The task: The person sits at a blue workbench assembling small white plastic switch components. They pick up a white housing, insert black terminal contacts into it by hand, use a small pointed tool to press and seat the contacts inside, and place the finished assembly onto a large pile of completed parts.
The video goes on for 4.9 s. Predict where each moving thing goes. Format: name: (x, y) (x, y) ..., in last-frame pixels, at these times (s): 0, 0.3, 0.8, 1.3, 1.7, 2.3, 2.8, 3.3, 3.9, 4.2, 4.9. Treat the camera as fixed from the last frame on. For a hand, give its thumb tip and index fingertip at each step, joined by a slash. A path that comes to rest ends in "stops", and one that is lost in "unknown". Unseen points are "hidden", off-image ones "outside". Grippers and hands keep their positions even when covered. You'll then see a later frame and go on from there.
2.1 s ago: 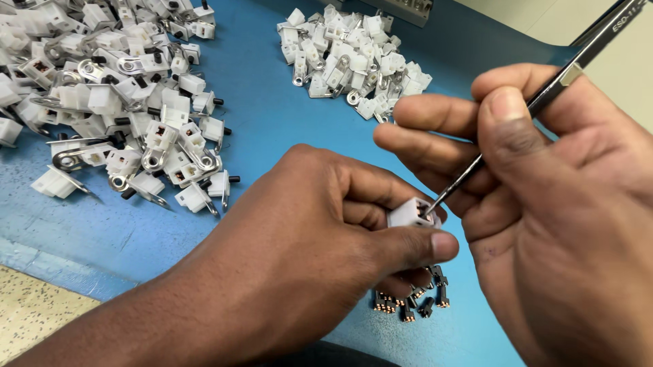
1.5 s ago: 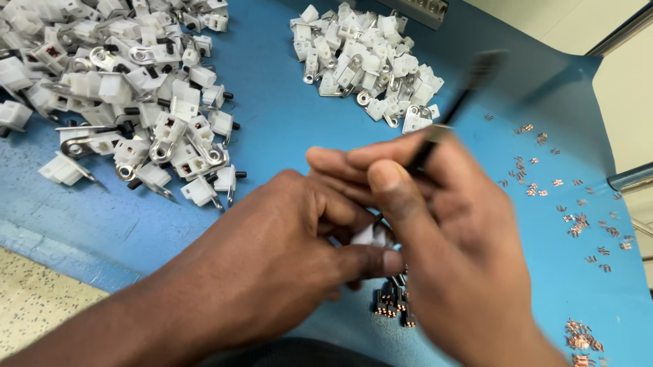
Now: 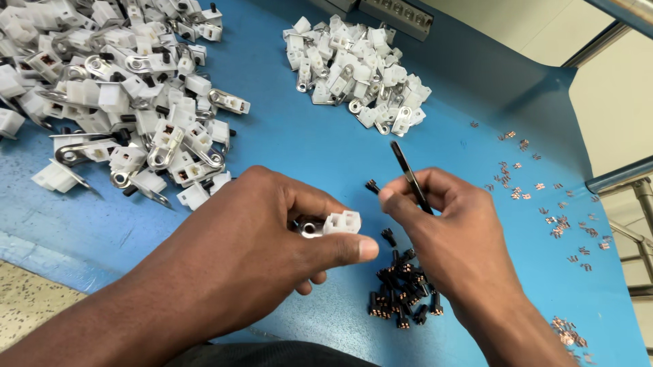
black metal tweezers: (414, 183) (379, 170) (442, 189) (523, 105) (511, 96) (525, 79) (559, 59) (475, 93) (441, 136) (418, 205) (414, 199)
white switch housing with metal tab: (339, 224) (328, 229) (353, 204) (370, 202) (374, 204) (381, 199) (389, 178) (361, 177) (141, 64) hidden hidden
white switch housing with metal tab: hidden hidden hidden hidden hidden hidden hidden hidden (402, 148) (342, 269) (349, 213)
black contact with copper tips: (372, 187) (375, 190) (381, 196) (387, 202) (390, 205) (396, 202) (407, 185) hidden hidden hidden hidden
left hand: (362, 259)/(327, 232) (367, 256)/(328, 232) (385, 226)/(359, 256) (423, 233)/(389, 235) (418, 232)/(396, 246) (413, 228)/(400, 240) (418, 208)/(371, 242) (416, 177)/(402, 194) (178, 98)/(167, 47) (347, 256)/(330, 267) (358, 235)/(334, 231)
right hand: (391, 192)/(396, 204) (365, 185)/(375, 171) (396, 193)/(385, 185) (527, 106)/(496, 100) (484, 82)/(460, 74) (464, 98)/(450, 80) (523, 67)/(504, 54) (405, 80)/(394, 82) (413, 148)/(412, 156) (386, 223)/(388, 234) (381, 214)/(395, 201)

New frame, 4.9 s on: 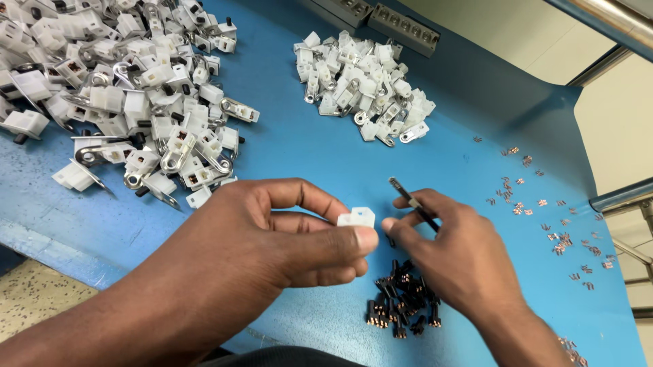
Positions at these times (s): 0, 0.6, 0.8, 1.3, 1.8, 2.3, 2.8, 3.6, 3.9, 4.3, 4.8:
black metal tweezers: (418, 208) (500, 155) (485, 181) (538, 105) (526, 83) (444, 117) (455, 112) (402, 217) (460, 213) (586, 279) (519, 257)
white switch housing with metal tab: (356, 218) (384, 194) (376, 183) (391, 191) (392, 174) (234, 111) hidden hidden hidden hidden hidden
white switch housing with metal tab: (414, 133) (414, 133) (414, 133) (412, 132) (410, 132) (408, 131) (406, 129) (394, 330) (418, 343) (464, 302) (403, 272)
black contact with copper tips: (391, 241) (410, 175) (410, 179) (409, 190) (411, 174) hidden hidden hidden hidden hidden hidden
black contact with copper tips: hidden hidden hidden hidden hidden hidden hidden hidden (424, 251) (468, 290) (412, 265)
left hand: (365, 239)/(341, 235) (395, 216)/(372, 211) (404, 200)/(386, 204) (401, 218)/(391, 210) (406, 200)/(393, 200) (241, 133)/(249, 121) (267, 129)/(255, 75) (411, 333)/(392, 349) (425, 351)/(401, 348) (487, 314)/(448, 313) (409, 288)/(394, 283)
right hand: (386, 222)/(399, 209) (433, 164)/(424, 169) (412, 188)/(410, 179) (527, 101)/(504, 95) (490, 75)/(472, 66) (420, 127)/(411, 130) (413, 116)/(425, 136) (395, 246)/(398, 239) (422, 238)/(416, 239) (494, 283)/(480, 260) (469, 257)/(434, 252)

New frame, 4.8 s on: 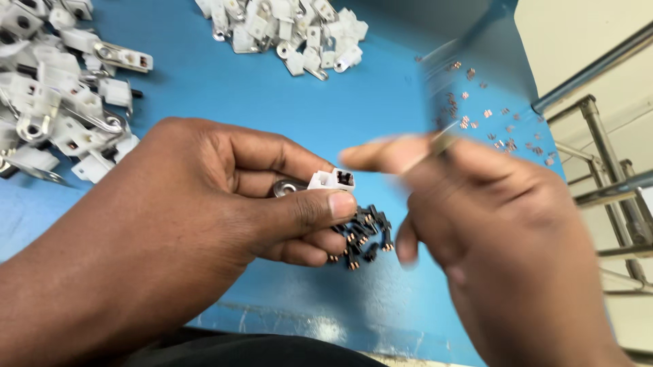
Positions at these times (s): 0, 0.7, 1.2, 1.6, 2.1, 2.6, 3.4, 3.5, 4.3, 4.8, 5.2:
black metal tweezers: (441, 138) (392, 75) (294, 50) (359, 156) (357, 172) (367, 100) (388, 21) (359, 15) (301, 54) (359, 172) (379, 158)
white switch housing with metal tab: (329, 181) (301, 187) hidden hidden hidden hidden hidden hidden hidden hidden hidden
white switch housing with metal tab: hidden hidden (291, 66) (278, 184) (251, 191) (292, 156) (286, 163) (282, 154) outside hidden hidden
white switch housing with metal tab: hidden hidden hidden hidden hidden hidden hidden hidden (301, 63) (258, 187) (257, 187)
black contact with copper tips: hidden hidden hidden hidden hidden (295, 135) (301, 157) (297, 149) hidden hidden hidden
left hand: (340, 199)/(334, 203) (301, 192)/(299, 189) (73, 66)/(34, 34) (298, 193)/(282, 210) (268, 217)/(253, 215) (309, 171)/(284, 200) (295, 193)/(275, 197) (291, 185)/(274, 199) (82, 65)/(78, 48) (306, 190)/(297, 196) (302, 199)/(279, 201)
right hand: (391, 148)/(361, 156) (371, 77)/(351, 79) (294, 70)/(309, 56) (333, 177)/(336, 193) (347, 187)/(349, 180) (319, 119)/(324, 117) (383, 28)/(358, 46) (328, 34)/(308, 39) (299, 68)/(313, 54) (330, 194)/(325, 200) (360, 176)/(371, 180)

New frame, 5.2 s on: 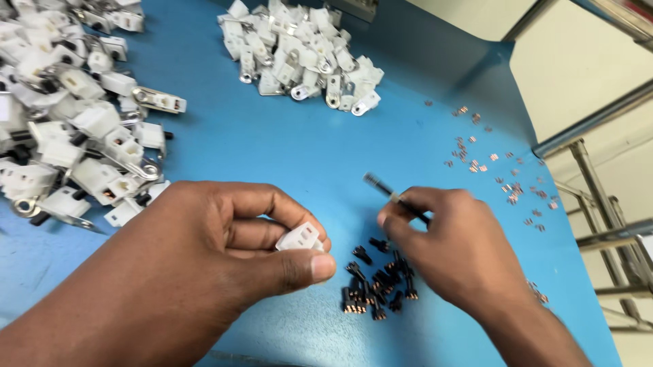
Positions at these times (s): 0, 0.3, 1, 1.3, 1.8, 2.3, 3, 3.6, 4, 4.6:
black metal tweezers: (402, 202) (400, 135) (412, 70) (417, 74) (420, 72) (378, 93) (362, 110) (402, 220) (370, 192) (338, 172)
white switch housing with metal tab: (300, 240) (311, 193) (327, 170) (329, 161) (301, 172) hidden hidden hidden hidden hidden
white switch housing with metal tab: hidden hidden hidden hidden hidden hidden (342, 109) (315, 224) (294, 229) (297, 221)
black contact with copper tips: hidden (325, 173) (331, 164) (333, 155) hidden hidden hidden hidden hidden hidden
left hand: (348, 256)/(318, 252) (351, 208)/(318, 218) (352, 193)/(316, 184) (351, 188)/(320, 183) (305, 186)/(296, 191) (121, 65)/(99, 61) (319, 181)/(308, 174) (329, 237)/(311, 249) (315, 246)/(294, 242) (318, 239)/(297, 244)
right hand: (384, 219)/(392, 221) (342, 151)/(342, 160) (456, 40)/(413, 39) (434, 31)/(405, 27) (401, 105)/(389, 87) (356, 102)/(358, 96) (336, 121)/(361, 106) (397, 232)/(404, 253) (352, 212)/(373, 224) (321, 193)/(341, 198)

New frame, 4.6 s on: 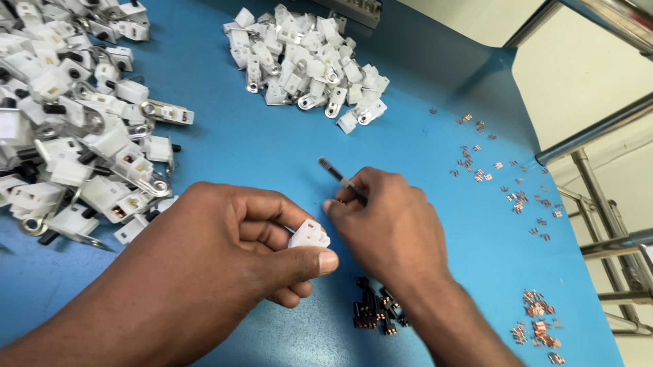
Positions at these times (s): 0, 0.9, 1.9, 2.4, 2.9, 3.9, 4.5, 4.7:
black metal tweezers: (347, 183) (415, 225) (418, 120) (378, 81) (351, 110) (384, 239) (389, 251) (390, 236)
white switch housing with metal tab: (309, 236) (322, 219) (326, 228) (325, 215) hidden hidden hidden hidden
white switch housing with metal tab: hidden hidden hidden hidden hidden (290, 246) (295, 237) (301, 239)
left hand: (331, 256)/(308, 259) (344, 233)/(331, 233) (353, 246)/(339, 259) (353, 225)/(346, 239) (97, 79)/(81, 68) (331, 266)/(299, 281) (341, 248)/(316, 284) (331, 249)/(310, 281)
right hand: (330, 204)/(350, 209) (361, 227)/(354, 208) (392, 152)/(365, 144) (337, 84)/(311, 97) (337, 124)/(359, 111) (372, 265)/(378, 257) (373, 270)/(369, 251) (381, 256)/(377, 247)

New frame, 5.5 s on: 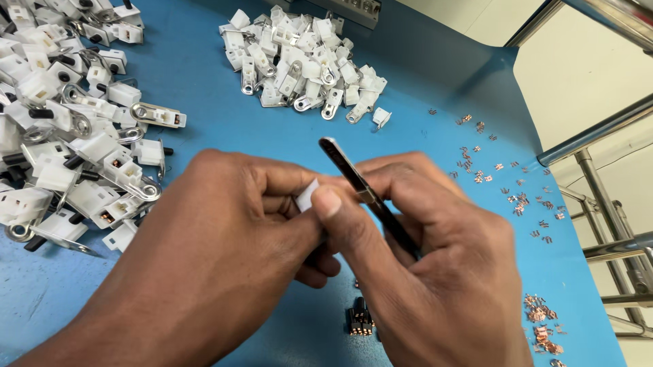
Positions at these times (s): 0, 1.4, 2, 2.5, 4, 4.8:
black metal tweezers: (373, 204) (417, 119) (375, 256) (388, 195) (345, 190) (360, 178)
white switch housing with metal tab: (381, 118) (385, 137) (252, 282) (297, 242) (315, 236) (310, 249)
black contact with copper tips: (366, 285) (366, 285) (359, 276) hidden (300, 222) (299, 206)
left hand: (339, 203)/(342, 223) (86, 86)/(78, 60) (283, 301)/(258, 273) (347, 258)/(322, 271) (295, 230)/(308, 242) (272, 211)/(288, 225)
right hand: (332, 200)/(339, 201) (395, 134)/(390, 141) (356, 284)/(357, 270) (323, 217)/(325, 187) (307, 204)/(318, 225) (330, 198)/(317, 207)

